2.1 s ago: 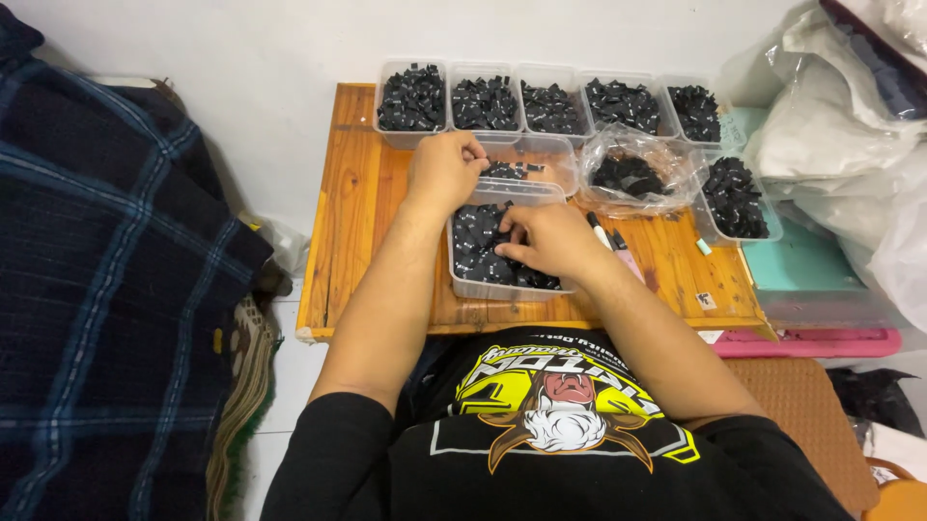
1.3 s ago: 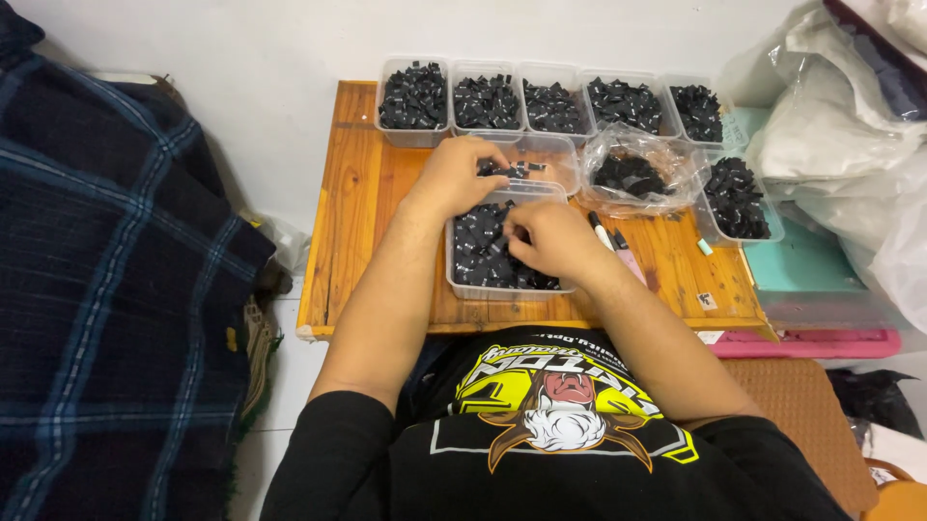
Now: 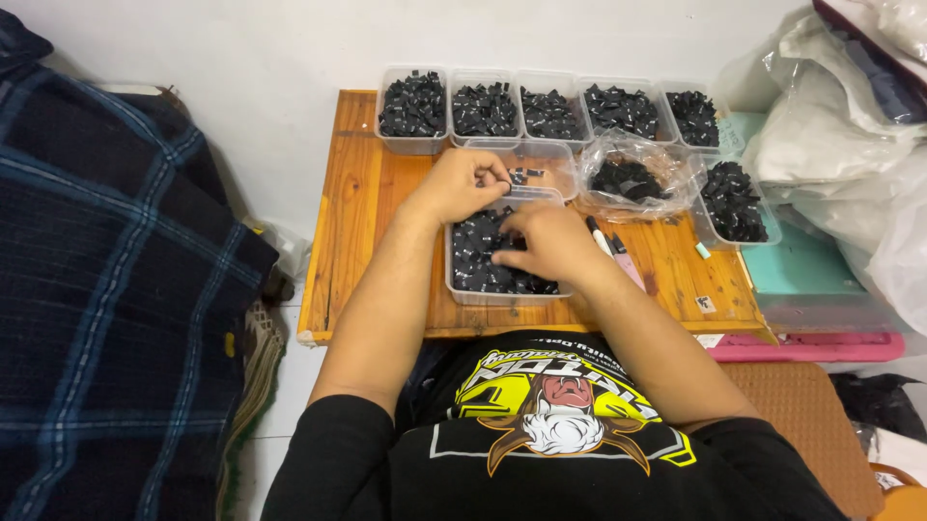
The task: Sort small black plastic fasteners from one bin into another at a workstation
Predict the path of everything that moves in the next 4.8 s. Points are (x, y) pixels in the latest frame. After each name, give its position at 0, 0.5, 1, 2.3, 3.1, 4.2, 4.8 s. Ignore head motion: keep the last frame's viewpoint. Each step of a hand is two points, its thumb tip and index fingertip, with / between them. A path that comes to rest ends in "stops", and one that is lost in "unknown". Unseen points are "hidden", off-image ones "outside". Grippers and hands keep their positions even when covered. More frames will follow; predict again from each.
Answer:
small black fastener: (507, 190) (511, 186) (515, 205) (482, 163) hidden hidden hidden
small black fastener: hidden hidden hidden hidden (516, 200) (512, 201) (485, 166)
left hand: (506, 190)/(512, 183) (512, 190)/(511, 182) (512, 211)/(515, 196) (486, 167)/(492, 160) (514, 198)/(519, 187) (509, 210)/(514, 193) (487, 173)/(496, 164)
right hand: (497, 255)/(505, 232) (501, 243)/(508, 239) (514, 225)/(515, 207) (507, 262)/(509, 242) (513, 217)/(517, 213) (509, 217)/(514, 219) (506, 239)/(514, 235)

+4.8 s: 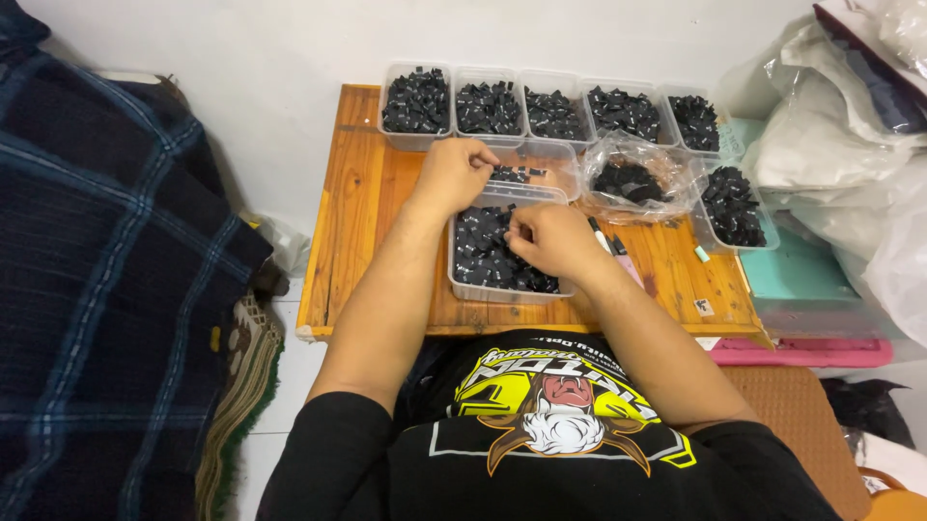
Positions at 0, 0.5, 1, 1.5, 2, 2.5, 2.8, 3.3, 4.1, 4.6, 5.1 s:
small black fastener: hidden (522, 194) (517, 195) (511, 179) (519, 204) (516, 202) (513, 200) (519, 198) (510, 168) (482, 162) hidden
left hand: (491, 172)/(500, 164) (518, 199)/(522, 186) (513, 203)/(525, 184) (509, 183)/(519, 182) (515, 212)/(520, 193) (514, 213)/(517, 198) (511, 203)/(514, 191) (518, 208)/(520, 192) (508, 173)/(518, 157) (487, 166)/(491, 160) (505, 182)/(511, 169)
right hand: (508, 239)/(517, 236) (518, 214)/(519, 211) (515, 206)/(518, 205) (507, 243)/(513, 240) (513, 216)/(519, 215) (514, 212)/(521, 212) (518, 209)/(520, 203) (519, 204)/(520, 201) (508, 225)/(506, 212) (505, 259)/(503, 238) (510, 249)/(509, 243)

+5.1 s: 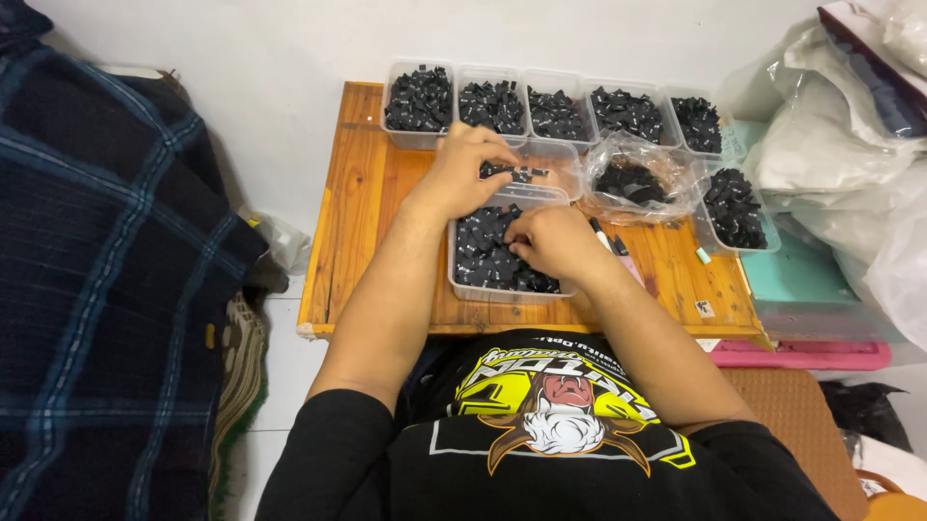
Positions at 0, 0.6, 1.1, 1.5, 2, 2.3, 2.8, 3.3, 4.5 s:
small black fastener: hidden (521, 202) (519, 185) (515, 180) (514, 184) (519, 180) (524, 205) (525, 192) hidden
left hand: (508, 181)/(515, 168) (520, 213)/(528, 193) (513, 178)/(523, 176) (505, 175)/(515, 180) (510, 190)/(520, 182) (515, 183)/(521, 175) (526, 216)/(522, 198) (522, 202)/(520, 194) (511, 183)/(516, 177)
right hand: (512, 248)/(511, 242) (522, 216)/(522, 205) (501, 259)/(502, 222) (510, 237)/(503, 226) (520, 229)/(511, 220) (515, 220)/(506, 214) (523, 205)/(519, 202) (532, 198)/(531, 186) (511, 240)/(512, 232)

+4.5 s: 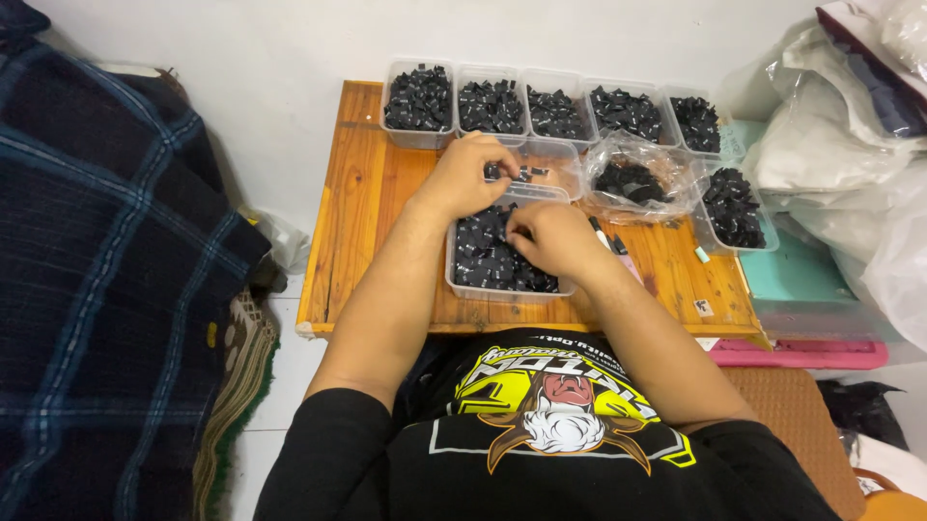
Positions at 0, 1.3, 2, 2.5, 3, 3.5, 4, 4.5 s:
left hand: (511, 183)/(515, 176) (509, 211)/(518, 201) (517, 214)/(518, 199) (516, 213)/(519, 199) (514, 193)/(525, 184) (519, 200)/(524, 192) (523, 209)/(524, 195) (516, 203)/(520, 188)
right hand: (510, 240)/(511, 232) (521, 220)/(523, 205) (519, 213)/(521, 208) (518, 214)/(521, 208) (519, 206)/(521, 202) stops

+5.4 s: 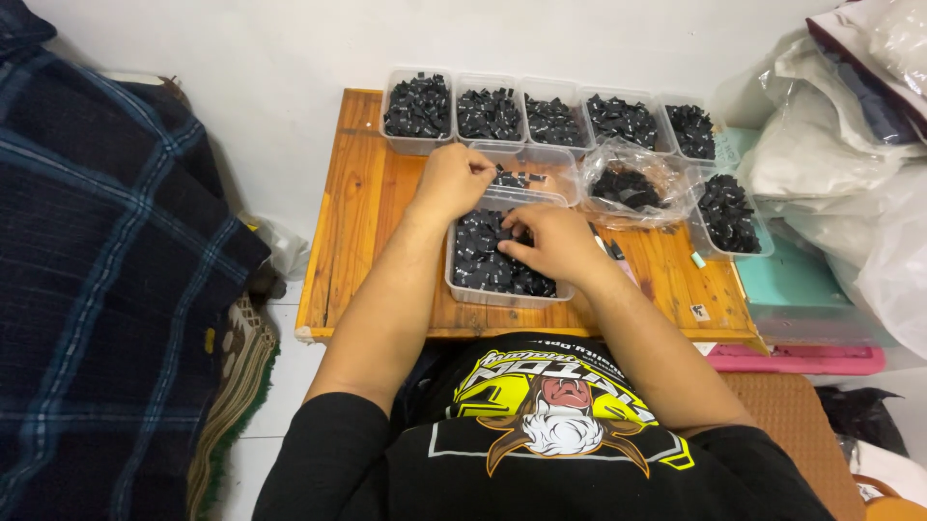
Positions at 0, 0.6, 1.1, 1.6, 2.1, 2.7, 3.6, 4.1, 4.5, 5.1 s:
small black fastener: hidden hidden (512, 217) (522, 207) (514, 219) (519, 214) (523, 208) (498, 163) (488, 169) hidden
left hand: (493, 175)/(494, 171) (486, 173)/(496, 167) (511, 207)/(517, 199) (518, 222)/(523, 199) (514, 202)/(519, 186) (512, 201)/(521, 187) (522, 216)/(520, 200) (501, 167)/(499, 164) (494, 174)/(497, 172) (495, 174)/(502, 172)
right hand: (504, 245)/(505, 225) (503, 245)/(505, 226) (514, 251)/(516, 242) (518, 218)/(521, 209) (514, 228)/(516, 218) (522, 223)/(527, 210) (523, 216)/(529, 204) (510, 249)/(509, 232) (510, 253)/(509, 236) (513, 254)/(511, 240)

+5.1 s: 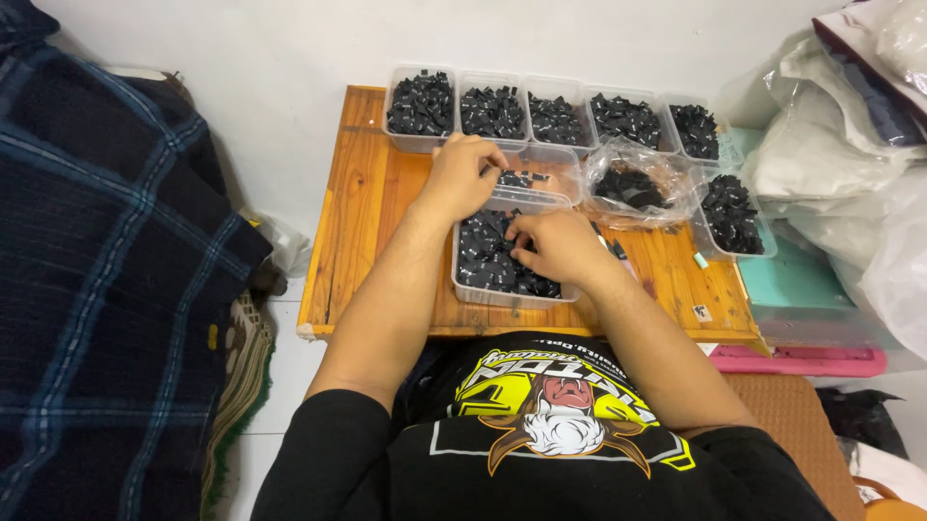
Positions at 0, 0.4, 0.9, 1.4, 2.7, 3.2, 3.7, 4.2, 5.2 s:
left hand: (498, 173)/(505, 171) (516, 197)/(518, 190) (517, 230)/(519, 207) (517, 229)/(521, 215) (515, 220)/(521, 211) (519, 220)/(518, 208) (519, 212)/(518, 197) (515, 212)/(525, 197) (520, 205)/(522, 195)
right hand: (516, 253)/(514, 240) (519, 244)/(521, 234) (521, 225)/(536, 220) (519, 226)/(531, 217) (531, 215)/(521, 207) (531, 216)/(526, 202) (534, 210)/(529, 198) (510, 217)/(526, 193) (511, 231)/(522, 220)

